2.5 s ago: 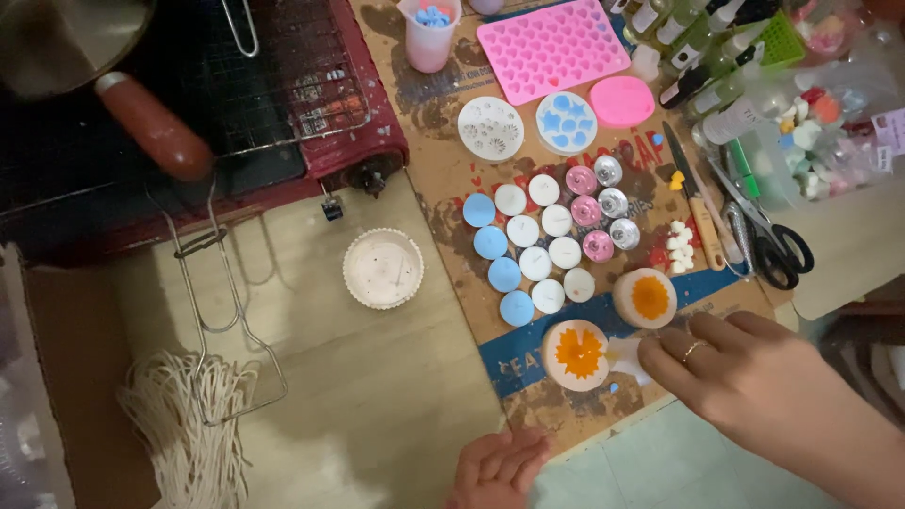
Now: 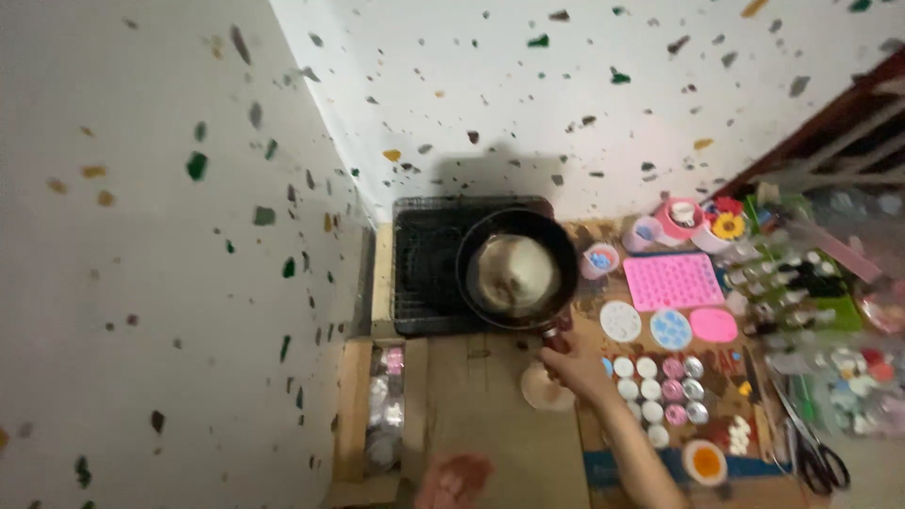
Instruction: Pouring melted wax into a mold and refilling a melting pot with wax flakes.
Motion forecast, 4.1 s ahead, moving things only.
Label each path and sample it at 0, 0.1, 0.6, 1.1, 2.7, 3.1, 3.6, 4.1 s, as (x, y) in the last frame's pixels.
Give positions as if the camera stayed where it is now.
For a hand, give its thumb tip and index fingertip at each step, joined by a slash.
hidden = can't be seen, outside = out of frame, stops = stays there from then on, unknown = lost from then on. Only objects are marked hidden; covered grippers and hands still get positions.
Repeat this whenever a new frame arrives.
black pan with reddish-brown handle: (518, 270) (544, 283) (606, 349) (596, 358) (448, 249) stops
translucent plastic pouring cup: (544, 385) (544, 385) (544, 385) (544, 385) (544, 385) (544, 378) (585, 405) (672, 508)
left hand: (453, 461)/(460, 460) (436, 472)/(468, 453) (460, 479)/(496, 464) (453, 489)/(490, 475) (457, 476)/(477, 474) (543, 462)/(537, 437) (551, 482)/(553, 460) outside/(568, 484)
right hand: (541, 353)/(544, 356) (566, 370)/(569, 377) (618, 436)/(623, 438) (615, 440)/(626, 448) (559, 428)/(582, 392) (556, 400)/(563, 390) (616, 452)/(617, 430) outside

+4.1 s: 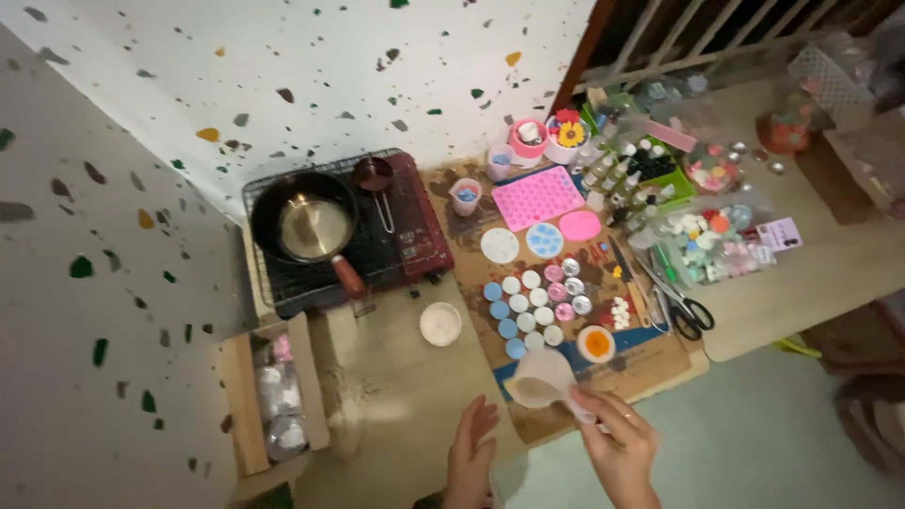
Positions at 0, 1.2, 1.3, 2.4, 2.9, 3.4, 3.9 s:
translucent plastic pouring cup: (542, 379) (608, 398) (605, 398) (595, 395) stops
left hand: (491, 449)/(485, 403) (611, 455)/(608, 413) (608, 456)/(606, 408) (601, 450)/(600, 403) stops
right hand: (577, 416)/(576, 397) (627, 410)/(634, 404) (623, 408)/(631, 401) (613, 405)/(619, 394) (613, 404)/(619, 392) (615, 403)/(620, 390) (618, 405)/(625, 396)

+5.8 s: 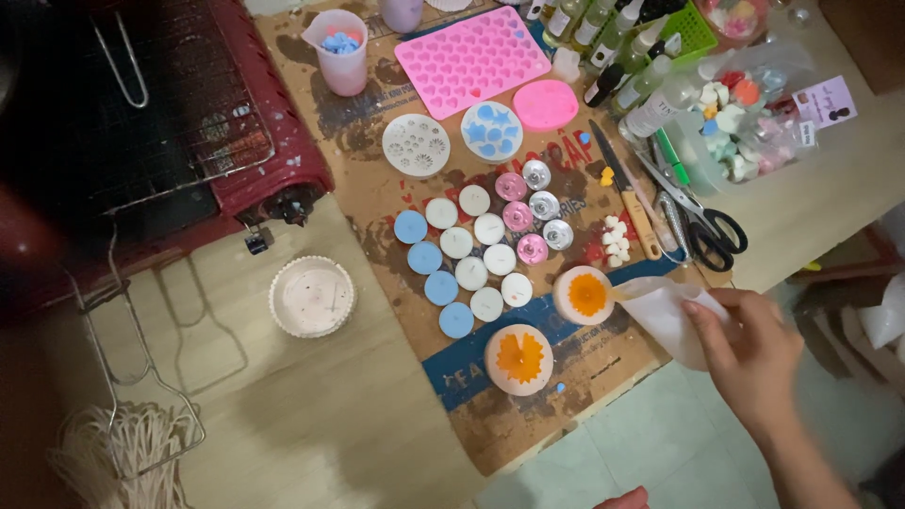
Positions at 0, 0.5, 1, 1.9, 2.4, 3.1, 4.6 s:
black pan with reddish-brown handle: outside outside outside outside outside outside (345, 211)
translucent plastic pouring cup: (670, 315) (694, 357) outside (188, 300) (201, 281) outside outside
right hand: (694, 312)/(711, 301) (735, 367)/(743, 362) outside (337, 324)/(338, 289) (323, 318)/(335, 287) outside (422, 340)/(437, 325)

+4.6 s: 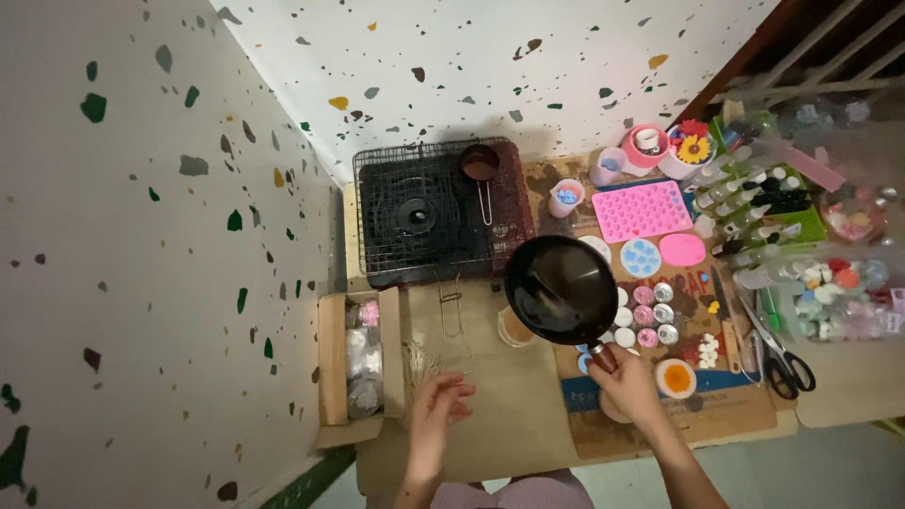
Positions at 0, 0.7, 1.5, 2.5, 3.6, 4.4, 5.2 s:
black pan with reddish-brown handle: (560, 290) (564, 293) (577, 289) (593, 283) (413, 218) (419, 212) (419, 212)
translucent plastic pouring cup: (515, 327) (515, 327) (515, 327) (515, 327) (515, 327) (528, 327) (557, 326)
left hand: (453, 390)/(462, 376) (457, 393)/(467, 379) (458, 393)/(469, 378) (462, 394)/(472, 381) (454, 426)/(461, 416) (516, 416)/(496, 377) (528, 353)/(526, 335)
right hand: (588, 367)/(595, 362) (597, 370)/(605, 360) (615, 369)/(625, 348) (614, 367)/(626, 356) (438, 284)/(440, 291) (534, 351)/(539, 322) (578, 353)/(585, 335)

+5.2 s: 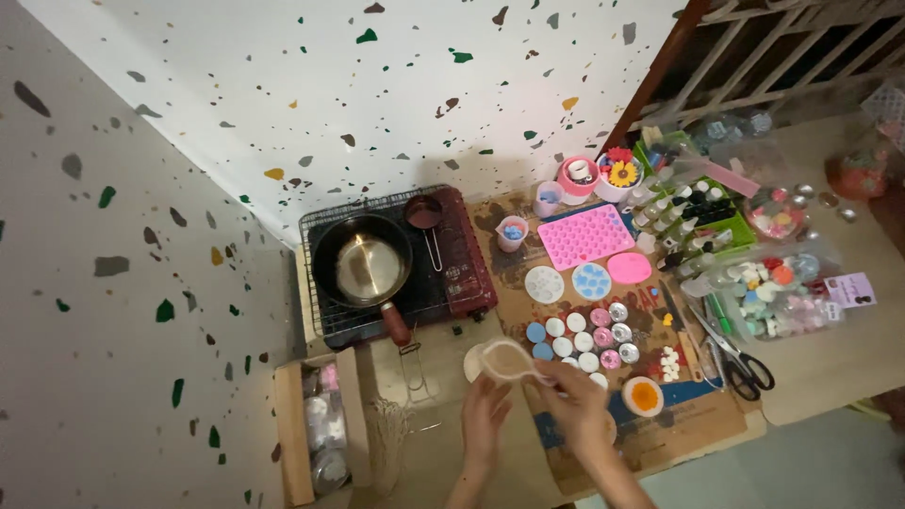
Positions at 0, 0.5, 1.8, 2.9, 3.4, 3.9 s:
translucent plastic pouring cup: (505, 362) (610, 395) (488, 358) stops
left hand: (491, 390)/(489, 371) (527, 375)/(570, 349) (435, 460)/(461, 443) (541, 421)/(564, 416) (870, 461)/(859, 463) outside
right hand: (535, 384)/(538, 365) (655, 449)/(667, 412) (500, 380)/(507, 367) (587, 428)/(572, 413) outside outside

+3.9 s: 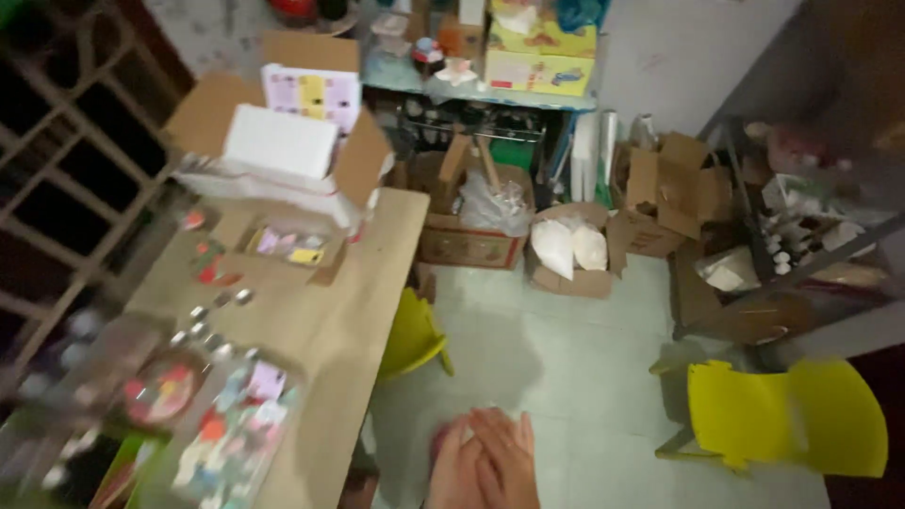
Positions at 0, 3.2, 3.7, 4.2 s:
white plastic bag of wax flakes: (553, 246) hidden outside outside

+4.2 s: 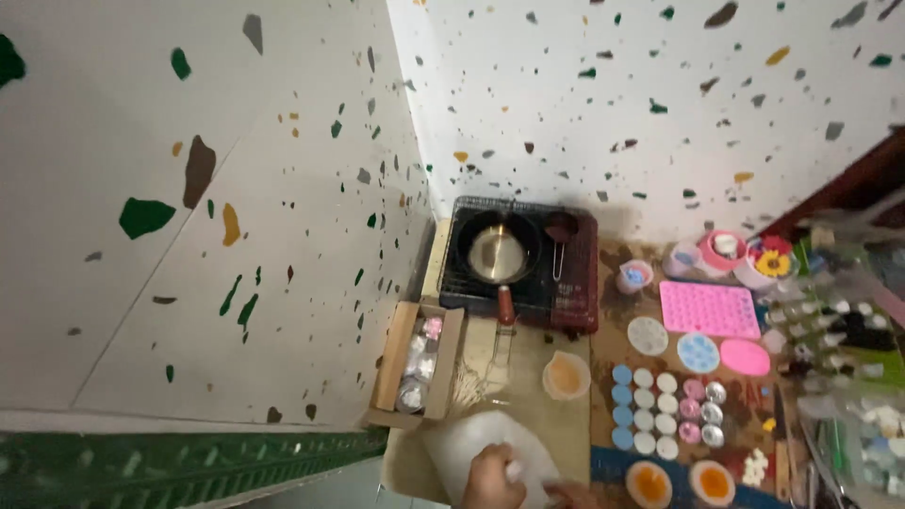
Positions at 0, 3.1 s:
right hand: (533, 504)/(536, 477) (583, 412)/(582, 400)

